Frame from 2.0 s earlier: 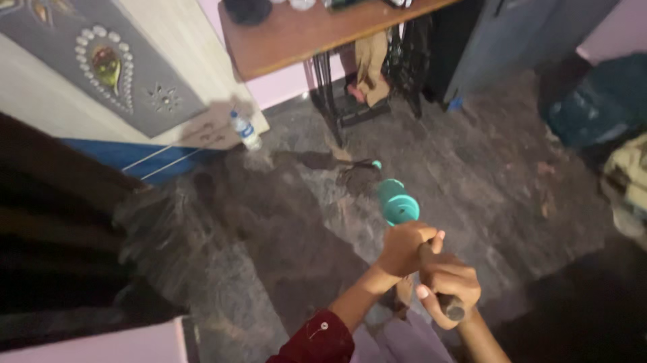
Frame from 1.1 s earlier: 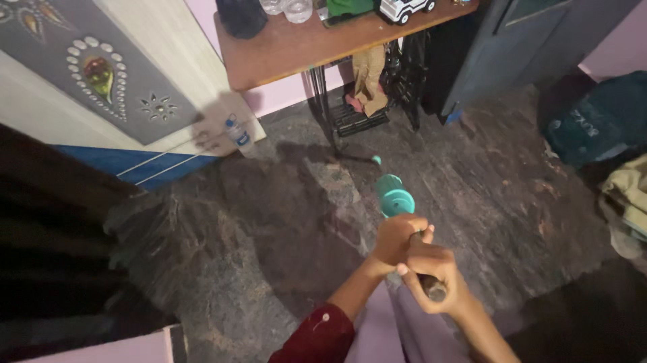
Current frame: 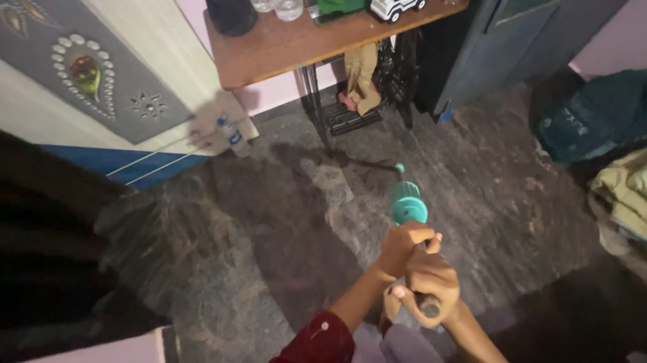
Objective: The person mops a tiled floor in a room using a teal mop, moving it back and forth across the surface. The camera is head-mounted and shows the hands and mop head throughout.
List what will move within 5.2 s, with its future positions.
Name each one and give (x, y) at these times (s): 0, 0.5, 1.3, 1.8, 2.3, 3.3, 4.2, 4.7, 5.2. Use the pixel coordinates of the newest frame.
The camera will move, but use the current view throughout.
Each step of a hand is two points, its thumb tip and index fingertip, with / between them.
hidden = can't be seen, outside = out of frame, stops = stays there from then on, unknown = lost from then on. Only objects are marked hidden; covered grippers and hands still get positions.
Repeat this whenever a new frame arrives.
teal mop with long handle: (409, 210) (416, 165) (314, 297) (269, 285) (292, 175) (285, 191) (282, 272) (266, 177) (271, 190)
left hand: (440, 238)/(425, 244) (437, 201)/(425, 201) (376, 314)/(367, 315) (332, 296)/(325, 302) (340, 200)/(339, 202) (335, 205)/(330, 211) (351, 275)/(345, 276) (323, 183)/(318, 178) (327, 204)/(318, 198)
right hand: (397, 285)/(422, 295) (400, 223)/(414, 232) outside outside (310, 227)/(332, 234) (301, 239)/(321, 245) (325, 330)/(348, 341) (305, 189)/(314, 196) (310, 212)/(323, 219)

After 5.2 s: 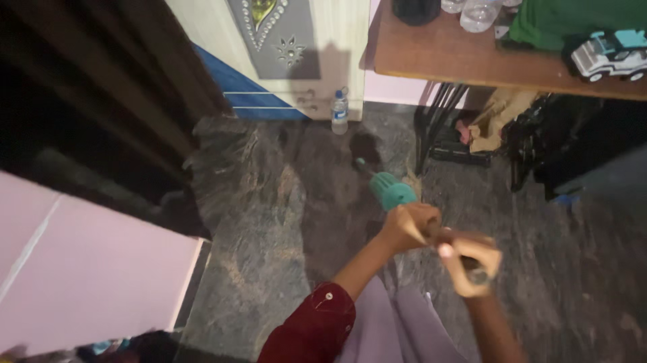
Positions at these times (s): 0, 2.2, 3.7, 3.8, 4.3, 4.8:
teal mop with long handle: (398, 196) (300, 138) (275, 187) (259, 163) (177, 124) (171, 179)
left hand: (438, 235)/(431, 224) (342, 173)/(339, 166) (336, 205)/(335, 199) (319, 181)/(317, 176) (225, 144)/(219, 144) (236, 186)/(235, 188)
right hand: (442, 242)/(448, 255) (310, 168)/(318, 174) (365, 204)/(370, 195) (340, 173)/(344, 162) (196, 138)/(203, 145) (183, 196)/(189, 201)

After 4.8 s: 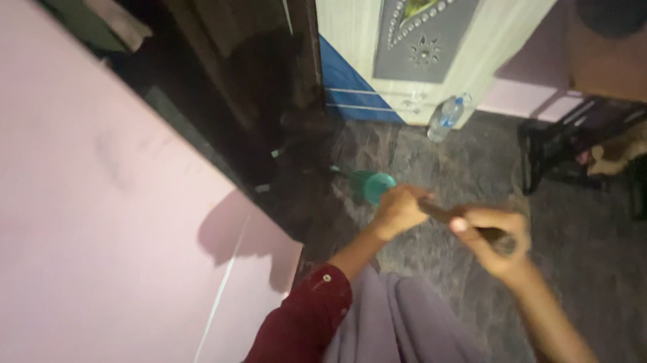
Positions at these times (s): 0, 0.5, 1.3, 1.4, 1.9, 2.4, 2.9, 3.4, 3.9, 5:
teal mop with long handle: (379, 188) (476, 286) (350, 128) (351, 130) (418, 236) (430, 294) (325, 229) (424, 264) (492, 325) (381, 268)
left hand: (434, 200)/(426, 200) (570, 334)/(564, 331) (374, 165)/(375, 152) (380, 160)/(377, 156) (502, 268)/(490, 253) (521, 334)/(512, 310) (376, 241)/(367, 229) (488, 283)/(477, 272) (567, 362)/(554, 350) (426, 276)/(410, 272)
right hand: (456, 223)/(456, 228) outside (388, 158)/(390, 164) (392, 160)/(391, 165) outside outside (409, 254)/(407, 258) outside outside (449, 329)/(451, 335)

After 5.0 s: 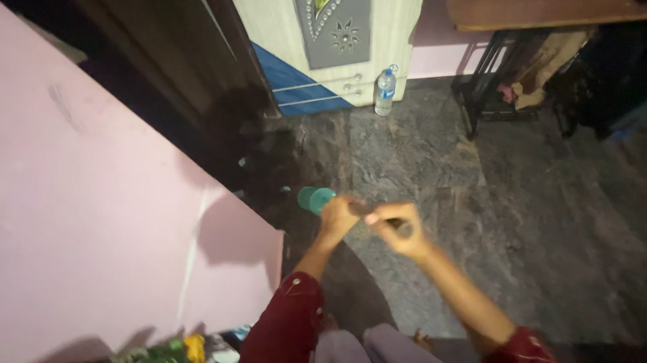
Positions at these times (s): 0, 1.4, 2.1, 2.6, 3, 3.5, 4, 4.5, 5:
teal mop with long handle: (321, 201) (400, 137) (421, 140) (491, 216) (496, 185) (496, 73) (505, 82) (568, 214) (597, 238)
left hand: (367, 203)/(356, 206) (422, 169)/(409, 169) (443, 171)/(425, 177) (493, 235)/(472, 241) (498, 207)/(479, 212) (488, 112)/(476, 110) (497, 131)/(485, 124) (568, 255)/(537, 255) (590, 267)/(561, 265)
right hand: (370, 220)/(375, 224) (410, 188)/(425, 198) (425, 194)/(435, 202) (458, 290)/(451, 285) (461, 242)/(466, 246) (455, 114)/(464, 119) (473, 129)/(472, 130) (534, 282)/(545, 295) (540, 287)/(555, 300)

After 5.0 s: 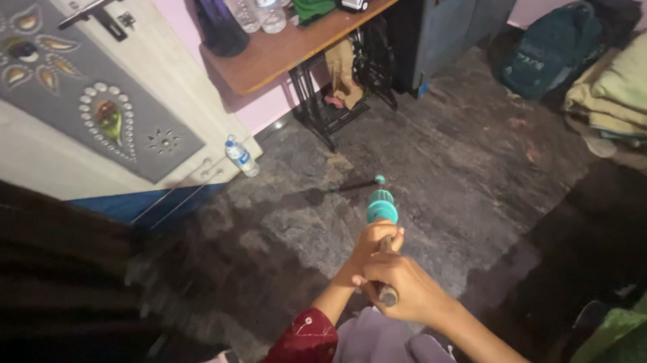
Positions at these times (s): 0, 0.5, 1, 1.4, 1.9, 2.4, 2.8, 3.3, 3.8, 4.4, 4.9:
teal mop with long handle: (382, 212) (373, 135) (373, 104) (408, 151) (441, 168) (421, 93) (427, 78) (497, 113) (523, 120) (505, 23) (529, 26)
left hand: (404, 230)/(389, 240) (394, 161)/(384, 168) (395, 138)/(382, 138) (435, 175)/(420, 183) (453, 190)/(439, 198) (434, 122)/(425, 128) (444, 112)/(432, 115) (518, 140)/(498, 153) (535, 146)/(518, 158) (518, 52)/(505, 61) (540, 61)/(527, 67)
right hand: (357, 285)/(374, 287) (363, 195)/(375, 195) (364, 154)/(372, 155) (405, 202)/(422, 208) (418, 230)/(423, 231) (402, 143)/(411, 145) (417, 126)/(428, 130) (498, 164)/(518, 171) (514, 173)/(530, 180) (498, 60)/(510, 65) (524, 63)/(534, 69)

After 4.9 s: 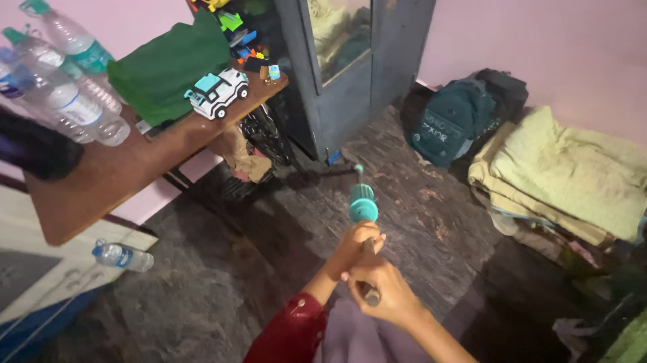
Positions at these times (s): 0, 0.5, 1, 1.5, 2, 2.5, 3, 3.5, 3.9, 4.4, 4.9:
teal mop with long handle: (363, 210) (411, 259) (411, 172) (411, 104) (420, 133) (472, 302) (452, 270) (455, 223) (468, 257) outside outside
left hand: (384, 237)/(374, 240) (429, 272)/(419, 279) (429, 194)/(419, 202) (427, 131)/(420, 135) (436, 164)/(426, 168) (493, 313)/(470, 322) (457, 280)/(442, 287) (459, 255)/(446, 252) (472, 288)/(454, 286) outside outside
right hand: (347, 281)/(358, 287) (403, 343)/(418, 349) (410, 226)/(418, 235) (407, 142)/(415, 150) (418, 177)/(429, 186) outside (399, 329)/(409, 335) (402, 282)/(409, 284) (410, 318)/(416, 321) outside outside

